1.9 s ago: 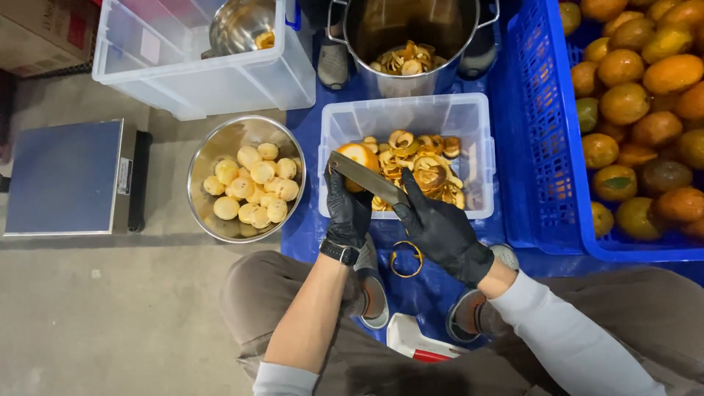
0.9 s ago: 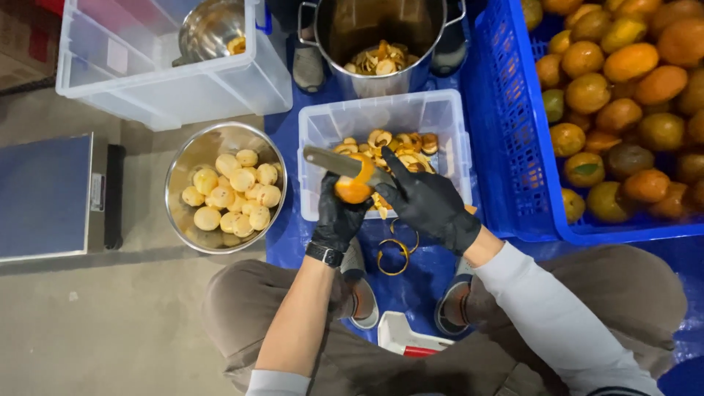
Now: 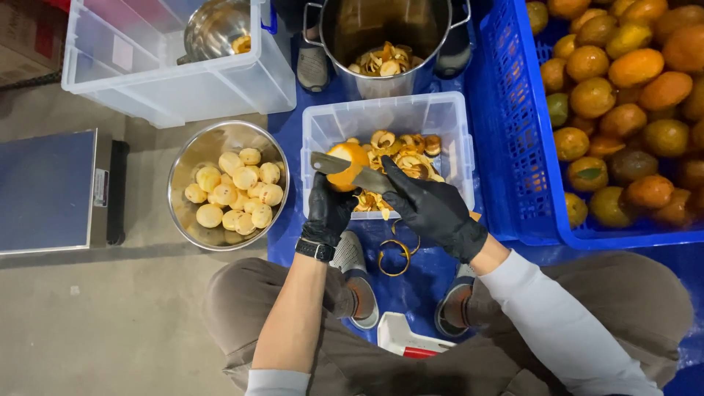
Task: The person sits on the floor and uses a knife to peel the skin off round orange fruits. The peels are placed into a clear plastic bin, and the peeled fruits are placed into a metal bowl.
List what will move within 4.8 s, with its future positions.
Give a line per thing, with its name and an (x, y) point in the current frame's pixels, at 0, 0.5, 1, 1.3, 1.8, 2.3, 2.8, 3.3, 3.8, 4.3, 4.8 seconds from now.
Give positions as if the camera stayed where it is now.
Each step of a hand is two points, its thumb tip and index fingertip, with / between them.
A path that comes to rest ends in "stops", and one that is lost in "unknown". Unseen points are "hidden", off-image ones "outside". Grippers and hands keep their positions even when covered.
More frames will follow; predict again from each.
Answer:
knife with wooden handle: (367, 179) (350, 177) (349, 174) (353, 175) (359, 178) (354, 178) (356, 175) (375, 182) (357, 181) (375, 180) (359, 170)
orange fruit: (347, 166) (349, 182) (351, 173) (357, 181) (361, 187) (354, 183) (355, 181) (345, 174) (356, 186) (348, 168) (361, 180)
left hand: (332, 162)/(349, 164) (331, 163)/(350, 169) (343, 170)/(347, 166) (351, 174)/(354, 165) (354, 177)/(350, 162) (337, 167)/(346, 159) (350, 171)/(348, 153) (371, 205)/(352, 164) (352, 180)/(347, 161) (344, 161)/(347, 148) (355, 175)/(356, 155)

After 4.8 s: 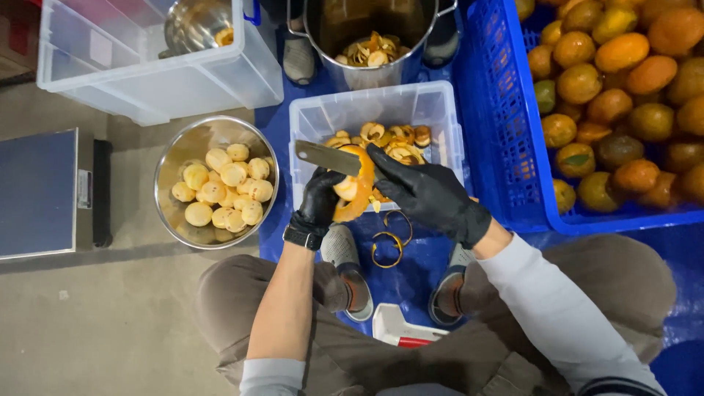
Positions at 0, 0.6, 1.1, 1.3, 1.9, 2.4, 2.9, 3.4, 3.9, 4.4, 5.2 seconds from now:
knife with wooden handle: (348, 164) (362, 170) (344, 166) (348, 164) (349, 162) (341, 169) (346, 170) (351, 162) (345, 166) (346, 162) (408, 124)
orange fruit: (351, 174) (331, 155) (346, 174) (349, 174) (352, 166) (343, 165) (349, 178) (353, 175) (353, 169) (352, 173) (343, 142)
left hand: (345, 169)/(345, 149) (317, 149)/(336, 145) (336, 167)/(345, 155) (341, 171)/(345, 153) (347, 161)/(359, 150) (334, 158)/(352, 154) (340, 168)/(352, 155) (351, 171)/(355, 146) (337, 155)/(347, 147) (349, 167)/(348, 139) (346, 139)/(327, 126)
right hand: (381, 185)/(370, 152) (386, 187)/(378, 152) (383, 189)/(374, 154) (386, 186)/(377, 154) (380, 185)/(369, 152) (384, 189)/(374, 155) (386, 190)/(372, 159) (380, 183)/(365, 154) (385, 187)/(373, 156) (376, 180)/(365, 148) (423, 151)/(438, 124)

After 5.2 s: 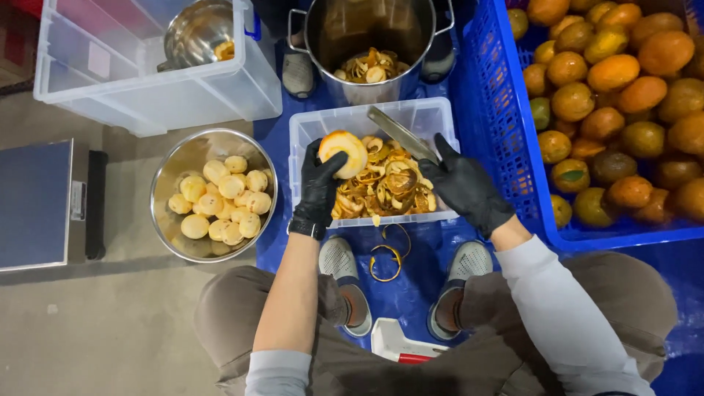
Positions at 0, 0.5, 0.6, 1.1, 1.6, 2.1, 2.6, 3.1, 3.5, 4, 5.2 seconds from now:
knife with wooden handle: (407, 139) (347, 189) (346, 191) (346, 191) (344, 190) (344, 185) (341, 185) (348, 191) (349, 190) (342, 187) (349, 184)
orange fruit: (342, 155) (345, 168) (342, 168) (351, 183) (341, 185) (353, 177) (345, 181) (349, 192) (361, 185) (344, 183) (360, 183)
left hand: (345, 152)/(327, 139) (327, 172)/(338, 168) (325, 172)/(337, 168) (324, 162)/(334, 153) (326, 162)/(332, 144) (322, 161)/(327, 154) (320, 161)/(327, 147) (328, 172)/(343, 159) (338, 165)/(345, 152) (322, 162)/(332, 151) (322, 177)/(310, 165)
right hand: (422, 165)/(437, 138) (377, 209)/(373, 166) (377, 211)/(372, 170) (382, 208)/(373, 159) (388, 208)/(377, 164) (383, 203)/(368, 167) (385, 205)/(372, 166) (392, 211)/(377, 176) stops

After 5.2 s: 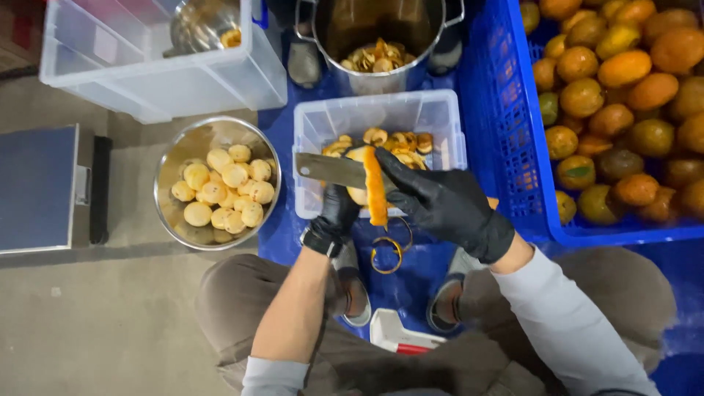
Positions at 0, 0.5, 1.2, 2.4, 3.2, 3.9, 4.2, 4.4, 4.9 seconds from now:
knife with wooden handle: (351, 173) (348, 178) (351, 172) (349, 167) (356, 167) (357, 173) (358, 170) (360, 166) (360, 160)
orange fruit: (362, 175) (355, 183) (362, 176) (349, 164) (363, 169) (355, 169) (360, 170) (368, 180) (360, 161)
left hand: (325, 169)/(313, 155) (351, 170)/(348, 141) (349, 168)/(340, 135) (360, 180)/(338, 130) (371, 197)/(361, 142) (371, 197)/(357, 134) (373, 198)/(355, 136) (388, 202)/(372, 149) (381, 180)/(365, 134)
right hand: (392, 196)/(379, 160) (391, 196)/(375, 162) (393, 193)/(379, 163) (394, 190)/(381, 157) (398, 190)/(385, 156) (402, 194)/(386, 163) (398, 192)/(384, 160) (396, 188)/(383, 159) (394, 181)/(383, 153)

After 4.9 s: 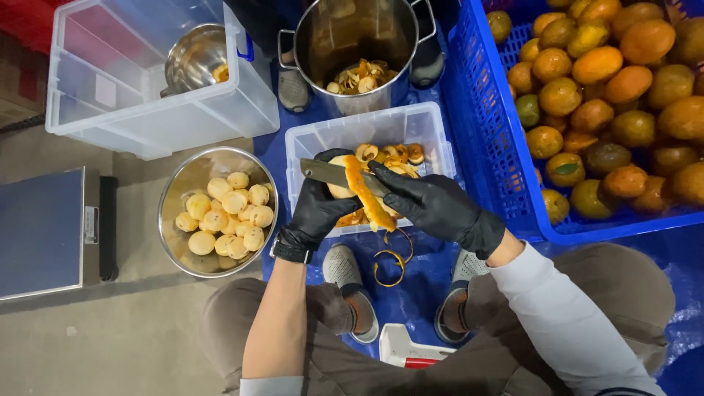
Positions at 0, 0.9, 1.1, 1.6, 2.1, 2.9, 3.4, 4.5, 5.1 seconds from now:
knife with wooden handle: (343, 177) (373, 139) (392, 155) (348, 176) (335, 194) (333, 189) (331, 189) (327, 178) (326, 184)
orange fruit: (345, 177) (336, 173) (329, 169) (340, 174) (343, 178) (350, 197) (336, 182) (341, 191) (341, 184)
left hand: (367, 194)/(348, 151) (360, 192)/(333, 146) (352, 186)/(317, 140) (355, 198)/(327, 150) (357, 204)/(335, 155) (362, 216)/(339, 157) (360, 207)/(331, 150) (368, 205)/(332, 146) (364, 212)/(336, 155)
right hand: (378, 194)/(366, 168) (401, 163)/(390, 136) (405, 174)/(405, 133) (376, 197)/(372, 149) (366, 209)/(358, 163) (372, 206)/(360, 169) (378, 204)/(364, 166) (369, 204)/(359, 164) (370, 209)/(356, 176)

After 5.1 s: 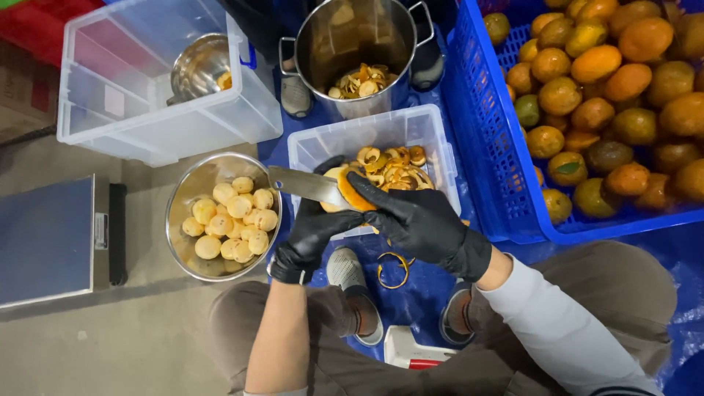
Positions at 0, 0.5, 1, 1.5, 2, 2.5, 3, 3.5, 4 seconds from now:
knife with wooden handle: (326, 189) (326, 189) (328, 192) (330, 182) (331, 180) (326, 179) (327, 165) (368, 152) (338, 185)
left hand: (364, 217)/(336, 161) (360, 219)/(330, 157) (367, 219)/(334, 159) (377, 215)/(342, 161) (379, 219)/(343, 156) (375, 209)/(331, 162) (367, 200)/(325, 167) (357, 199)/(310, 157) (358, 193)/(315, 160)
right hand: (368, 213)/(354, 181) (367, 216)/(356, 181) (368, 210)/(354, 179) (364, 207)/(350, 171) (371, 206)/(357, 172) (362, 210)/(348, 172) (367, 200)/(355, 167) (388, 183)/(386, 150) (362, 207)/(353, 170)

